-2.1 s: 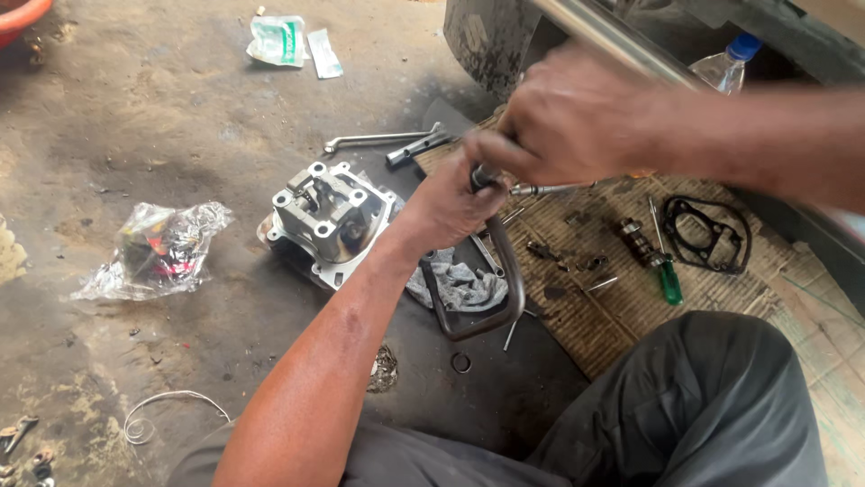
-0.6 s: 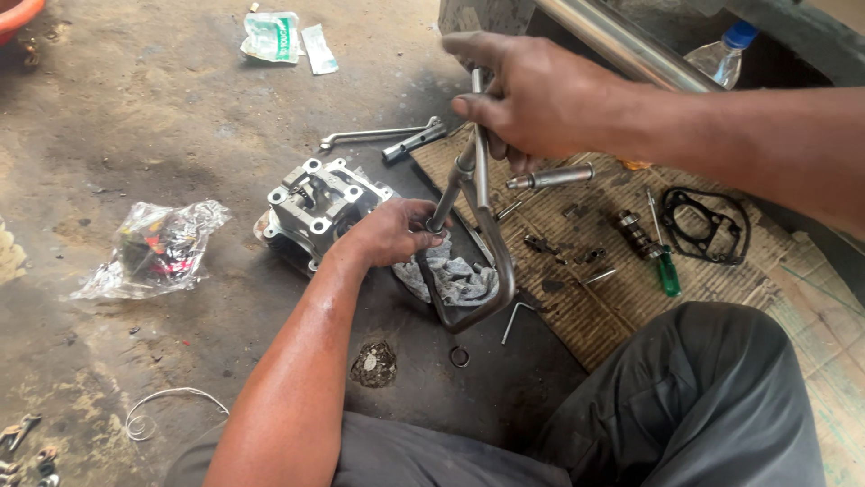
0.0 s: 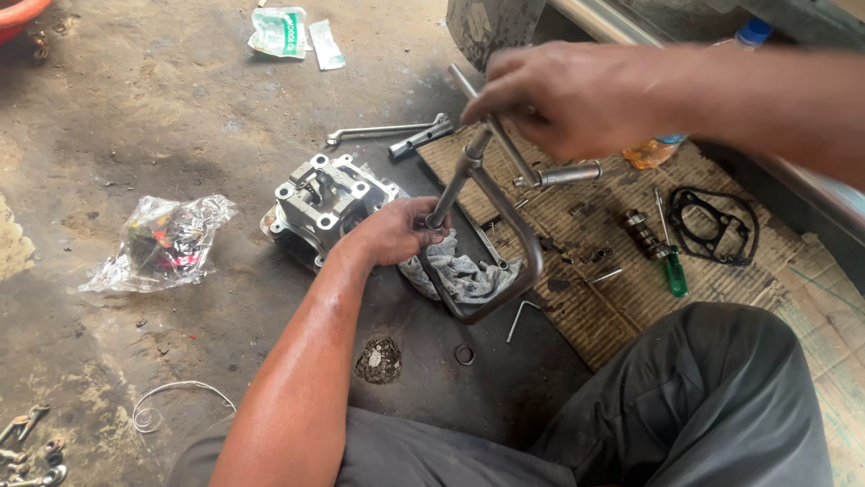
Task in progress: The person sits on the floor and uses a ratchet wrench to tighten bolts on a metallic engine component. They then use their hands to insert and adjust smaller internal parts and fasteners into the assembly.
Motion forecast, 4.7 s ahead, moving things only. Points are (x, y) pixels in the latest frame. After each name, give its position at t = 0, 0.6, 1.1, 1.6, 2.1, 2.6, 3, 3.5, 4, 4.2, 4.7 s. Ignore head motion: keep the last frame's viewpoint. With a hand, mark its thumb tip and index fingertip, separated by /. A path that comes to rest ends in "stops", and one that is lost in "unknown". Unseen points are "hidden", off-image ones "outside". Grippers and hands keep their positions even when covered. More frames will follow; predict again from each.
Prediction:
C-shaped steel valve spring compressor with T-handle: (500, 206) (497, 201) (493, 207) (496, 207) (482, 214) (497, 208) (493, 215) (490, 221) (478, 238) (475, 236) (444, 242)
left hand: (443, 239)/(446, 229) (442, 240)/(446, 227) (442, 240)/(445, 228) (441, 241)/(445, 228) (443, 242)/(446, 230) (442, 241)/(444, 227) (442, 243)/(444, 230) (445, 245)/(448, 227) (435, 251)/(441, 235) (436, 250)/(441, 237) (425, 252)/(431, 233)
right hand: (502, 130)/(469, 110) (504, 139)/(458, 113) (488, 139)/(461, 119) (477, 121)/(457, 80) (476, 124)/(440, 87) (489, 118)/(517, 132) (494, 164)/(452, 127) (495, 175)/(466, 133) (446, 179)/(471, 145) (444, 119)/(483, 128) (427, 150)/(442, 131)

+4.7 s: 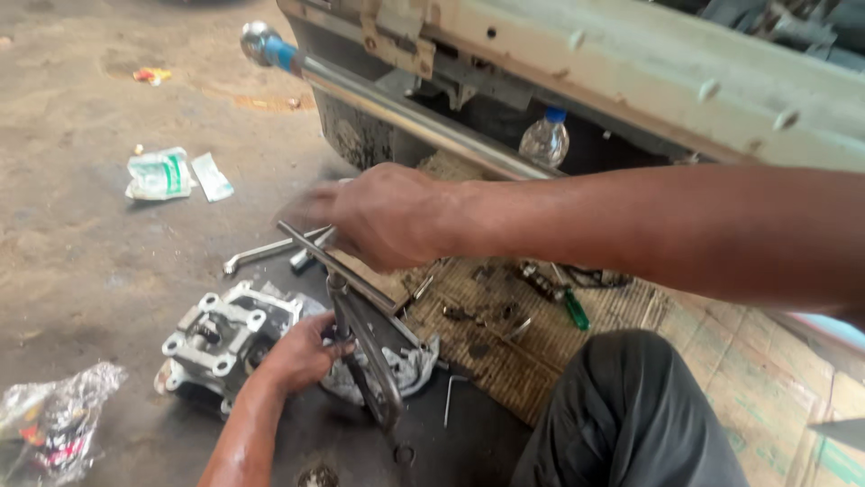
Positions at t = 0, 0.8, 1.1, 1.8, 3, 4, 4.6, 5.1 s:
C-shaped steel valve spring compressor with T-handle: (365, 338) (385, 340) (384, 333) (388, 332) (411, 312) (418, 338) (418, 321) (423, 298)
left hand: (355, 348)/(358, 326) (364, 348)/(366, 329) (361, 344)/(362, 327) (367, 343)/(368, 329) (374, 344)/(372, 325) (381, 346)/(385, 323) (372, 333)/(371, 288) (467, 342)/(464, 346)
right hand: (313, 267)/(329, 242) (340, 286)/(390, 269) (335, 294)/(326, 237) (353, 255)/(400, 282) (398, 275)/(421, 246) (383, 233)/(404, 229) (357, 254)/(403, 275) (378, 228)/(384, 226)

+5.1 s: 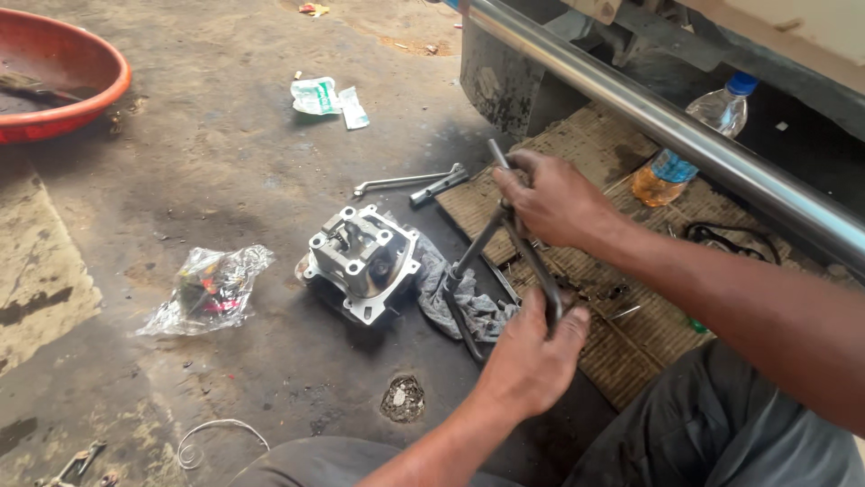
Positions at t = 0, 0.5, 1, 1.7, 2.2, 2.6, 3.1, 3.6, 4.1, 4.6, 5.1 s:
C-shaped steel valve spring compressor with T-handle: (530, 257) (536, 257) (539, 253) (486, 272) (486, 268) (486, 276) (497, 275) stops
left hand: (567, 308)/(560, 314) (451, 296)/(456, 259) (449, 288)/(463, 251) (508, 263)/(477, 191) (514, 263)/(486, 186) (513, 264)/(499, 200) (520, 283)/(499, 208) (529, 279)/(506, 192) (521, 282)/(494, 194) (525, 289)/(502, 203) (509, 275)/(513, 219)
right hand: (502, 178)/(504, 180) (502, 174)/(506, 180) (506, 173)/(512, 179) (492, 208)/(473, 168) (475, 188)/(482, 156) (494, 211)/(439, 210) (476, 204)/(531, 227) (453, 184)/(489, 165) (477, 184)/(530, 195) (490, 221)/(530, 195) (504, 201)/(562, 211)

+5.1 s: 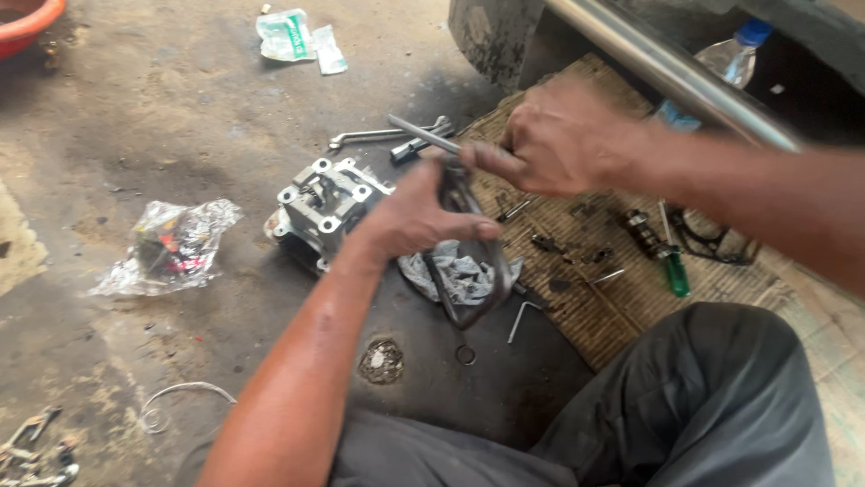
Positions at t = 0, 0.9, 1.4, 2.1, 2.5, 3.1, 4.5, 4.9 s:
C-shaped steel valve spring compressor with T-handle: (484, 233) outside (65, 246) stops
aluminium engine cylinder head: (331, 212) (331, 212) (331, 212) (332, 218) (297, 179) (221, 173) (422, 256) (407, 259)
grey cloth rag: (457, 276) (457, 276) (431, 244) (436, 259) (414, 244) (406, 244) (408, 301) (408, 301)
left hand: (495, 237)/(501, 178) (46, 288)/outside (124, 270)/(115, 263) (348, 244)/(251, 177) (325, 182)/(209, 134) (222, 181)/(99, 146) (416, 291)/(373, 206) (354, 239)/(337, 188)
right hand: (491, 158)/(552, 171) (498, 300)/(493, 275) (447, 274)/(447, 261) (419, 281)/(436, 263) (419, 292)/(426, 274) (434, 254)/(453, 253) (513, 257)/(508, 238) (630, 221)/(636, 206)

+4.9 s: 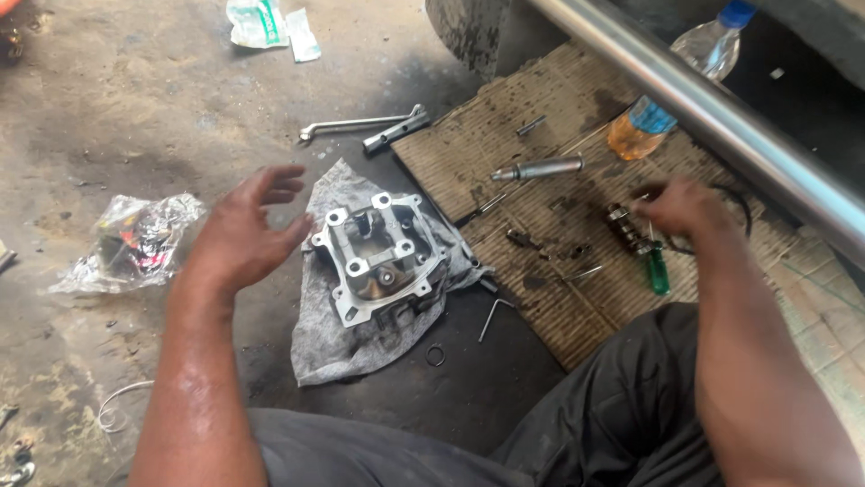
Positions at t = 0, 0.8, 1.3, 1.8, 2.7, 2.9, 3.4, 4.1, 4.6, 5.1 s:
aluminium engine cylinder head: (378, 254) (386, 255) (389, 260) (389, 260) (391, 257) (389, 257) (386, 256) (381, 254) (388, 229) (365, 226)
short steel camshaft: (627, 229) (486, 180) (425, 177) (415, 178) (409, 230) (402, 237) (390, 243) (384, 245) (372, 234) (356, 237)
left hand: (320, 235)/(305, 182) (381, 276)/(367, 178) (415, 206)/(404, 180) (407, 197)/(404, 165) (346, 259)/(345, 245) (348, 262)/(344, 248) (342, 263)/(339, 253) (359, 242)/(331, 242) (336, 258)/(333, 252) (322, 176)/(320, 177)
right hand: (615, 214)/(623, 198) (475, 175)/(489, 147) (450, 185)/(451, 171) (447, 187)/(434, 176) (429, 238)/(424, 216) (425, 241)/(416, 221) (422, 241)/(412, 227) (417, 246)/(403, 228) (429, 234)/(395, 209) (367, 253)/(361, 219)

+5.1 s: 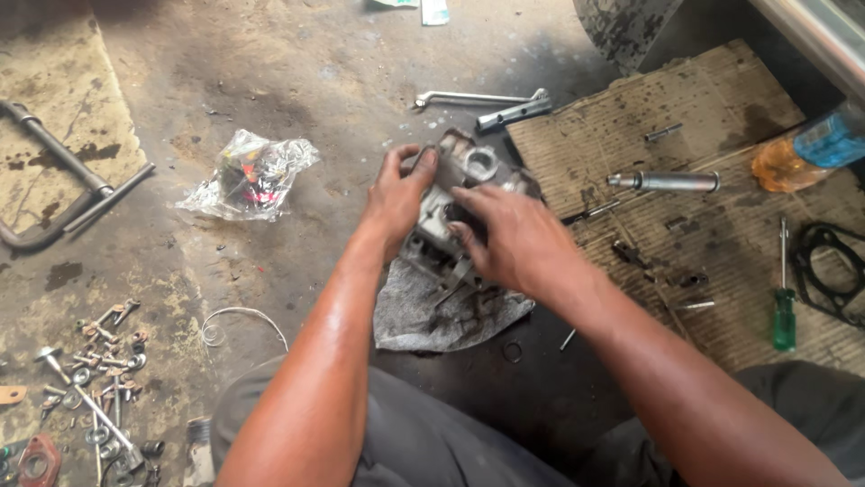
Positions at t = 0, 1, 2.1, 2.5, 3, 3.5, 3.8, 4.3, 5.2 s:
aluminium engine cylinder head: (459, 206) (472, 210) (477, 186) (478, 185) (482, 185) (481, 182) (481, 179) (481, 182) (486, 186)
short steel camshaft: (457, 216) (489, 204) (485, 205) (484, 207) (487, 199) (486, 196) (487, 196) (487, 197) (480, 193)
left hand: (432, 147)/(423, 147) (493, 151)/(449, 142) (476, 186)/(452, 126) (473, 182)/(450, 128) (480, 174)/(450, 128) (474, 167)/(451, 119) (474, 165)/(451, 119) (478, 171)/(452, 114) (474, 157)/(484, 137)
right hand: (459, 234)/(459, 198) (491, 206)/(498, 192) (477, 206)/(488, 182) (485, 204)/(493, 176) (502, 204)/(491, 182) (488, 203)/(496, 184) (486, 201)/(491, 181) (477, 210)/(492, 186) (597, 234)/(595, 227)

